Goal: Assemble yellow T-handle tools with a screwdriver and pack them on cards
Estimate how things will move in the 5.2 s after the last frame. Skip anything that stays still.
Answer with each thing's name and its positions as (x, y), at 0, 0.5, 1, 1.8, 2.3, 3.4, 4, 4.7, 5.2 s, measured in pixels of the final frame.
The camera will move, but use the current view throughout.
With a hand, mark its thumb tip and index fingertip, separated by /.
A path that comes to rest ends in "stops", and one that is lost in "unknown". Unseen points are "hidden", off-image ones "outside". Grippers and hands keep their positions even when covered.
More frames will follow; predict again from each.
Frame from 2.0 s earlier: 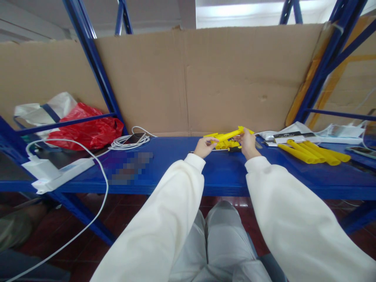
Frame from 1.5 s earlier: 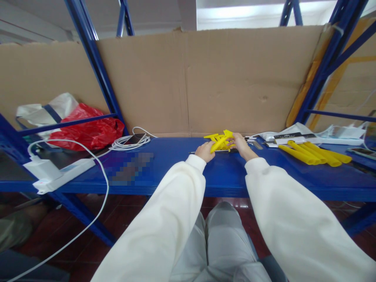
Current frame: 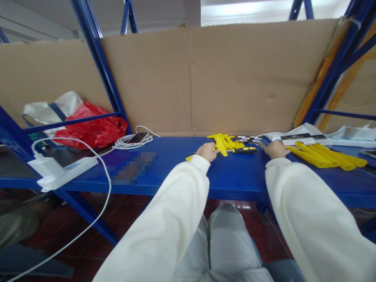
flat metal blade: hidden (263, 143) (268, 136) (222, 145) (221, 144) (222, 143) (222, 144) (223, 145) (232, 149)
left hand: (217, 151)/(216, 149) (217, 151)/(217, 149) (217, 151)/(216, 148) (217, 150)/(216, 147) (215, 149)/(214, 147) (216, 149)/(215, 145) (217, 150)/(221, 146) (218, 151)/(223, 145) (222, 151)/(230, 147)
right hand: (258, 143)/(266, 144) (260, 143)/(266, 144) (266, 137)/(266, 139) (224, 147)/(229, 150) (224, 151)/(228, 154) (220, 148)/(226, 149) (219, 150)/(227, 150) (223, 150)/(227, 149) (225, 142)/(229, 143)

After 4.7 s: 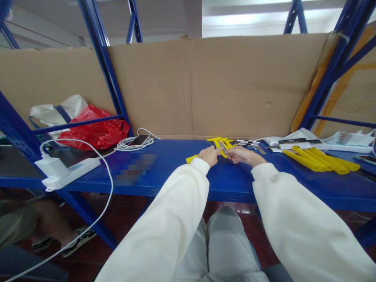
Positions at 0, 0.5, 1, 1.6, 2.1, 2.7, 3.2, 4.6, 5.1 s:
flat metal blade: (223, 148) (231, 153) (230, 151) (226, 148) stops
right hand: (222, 153)/(227, 153) (224, 146)/(228, 146) (222, 144)/(231, 146) (241, 148)/(238, 149) (246, 149)/(243, 150) (242, 151)/(245, 148) (245, 145)/(248, 146) (225, 140)/(225, 143) (223, 145)/(229, 146)

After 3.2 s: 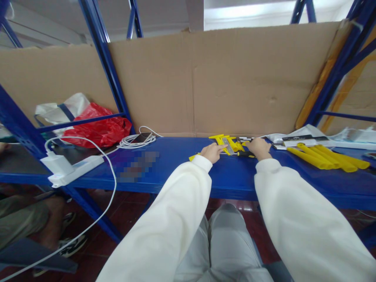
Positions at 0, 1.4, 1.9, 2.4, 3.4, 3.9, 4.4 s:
yellow plastic clamp plate: hidden (234, 143) (233, 144) (232, 144) (229, 149) stops
right hand: (248, 143)/(251, 143) (227, 137)/(228, 140) (225, 142)/(231, 143) (226, 138)/(235, 142) (220, 142)/(221, 146) stops

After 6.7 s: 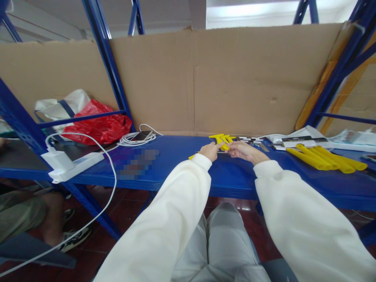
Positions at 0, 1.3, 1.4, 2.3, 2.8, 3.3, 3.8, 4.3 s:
yellow plastic clamp plate: (224, 146) (229, 149) (229, 149) (230, 151) stops
left hand: (216, 150)/(223, 144) (220, 153)/(227, 149) (220, 153)/(227, 149) (220, 155)/(227, 152) stops
right hand: (223, 147)/(225, 145) (241, 148)/(238, 148) (242, 147)/(239, 145) (254, 147)/(249, 144) (252, 146)/(251, 145) (235, 141)/(235, 142) (228, 145)/(229, 147) (228, 143)/(231, 140)

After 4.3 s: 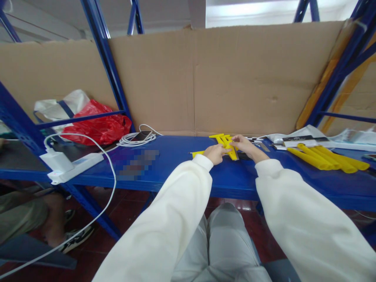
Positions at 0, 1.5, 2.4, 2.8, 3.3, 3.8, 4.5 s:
yellow T-shaped handle: (218, 152) (214, 150) (216, 150) (216, 150) (217, 150) (215, 148) (210, 154)
yellow plastic clamp plate: (232, 152) (225, 146) (228, 144) (228, 144) (228, 145) (226, 143) (216, 134)
left hand: (222, 154)/(230, 151) (217, 151)/(222, 141) (219, 151)/(224, 143) (219, 151)/(224, 143) (219, 151)/(224, 143) (219, 149)/(224, 139) (219, 144)/(218, 139)

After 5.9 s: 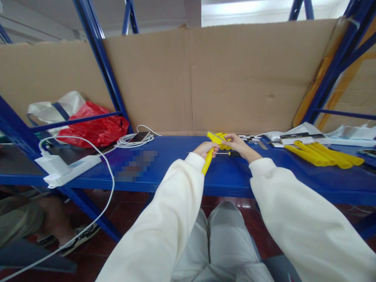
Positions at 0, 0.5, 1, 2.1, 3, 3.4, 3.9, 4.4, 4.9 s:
yellow T-shaped handle: (210, 155) (209, 155) (204, 156) (198, 154) stops
yellow plastic clamp plate: (215, 139) (213, 137) (206, 139) (197, 140) (198, 142) (197, 142) (199, 143) stops
black and yellow screwdriver: (233, 154) (233, 154) (233, 154) (232, 137) (239, 134) (253, 134) stops
left hand: (219, 148)/(218, 144) (219, 146)/(218, 143) (211, 147)/(210, 142) (205, 145)/(202, 142) (205, 147)/(202, 144) (204, 148)/(201, 144) (206, 149)/(203, 145) (205, 149)/(206, 146) (205, 149)/(207, 146)
right hand: (217, 142)/(225, 139) (219, 140)/(223, 139) (232, 156)/(234, 152) (235, 131)/(242, 130) (245, 118)/(246, 126) (266, 117)/(263, 121) (266, 113)/(260, 119) (268, 115)/(263, 121) (266, 117)/(265, 122)

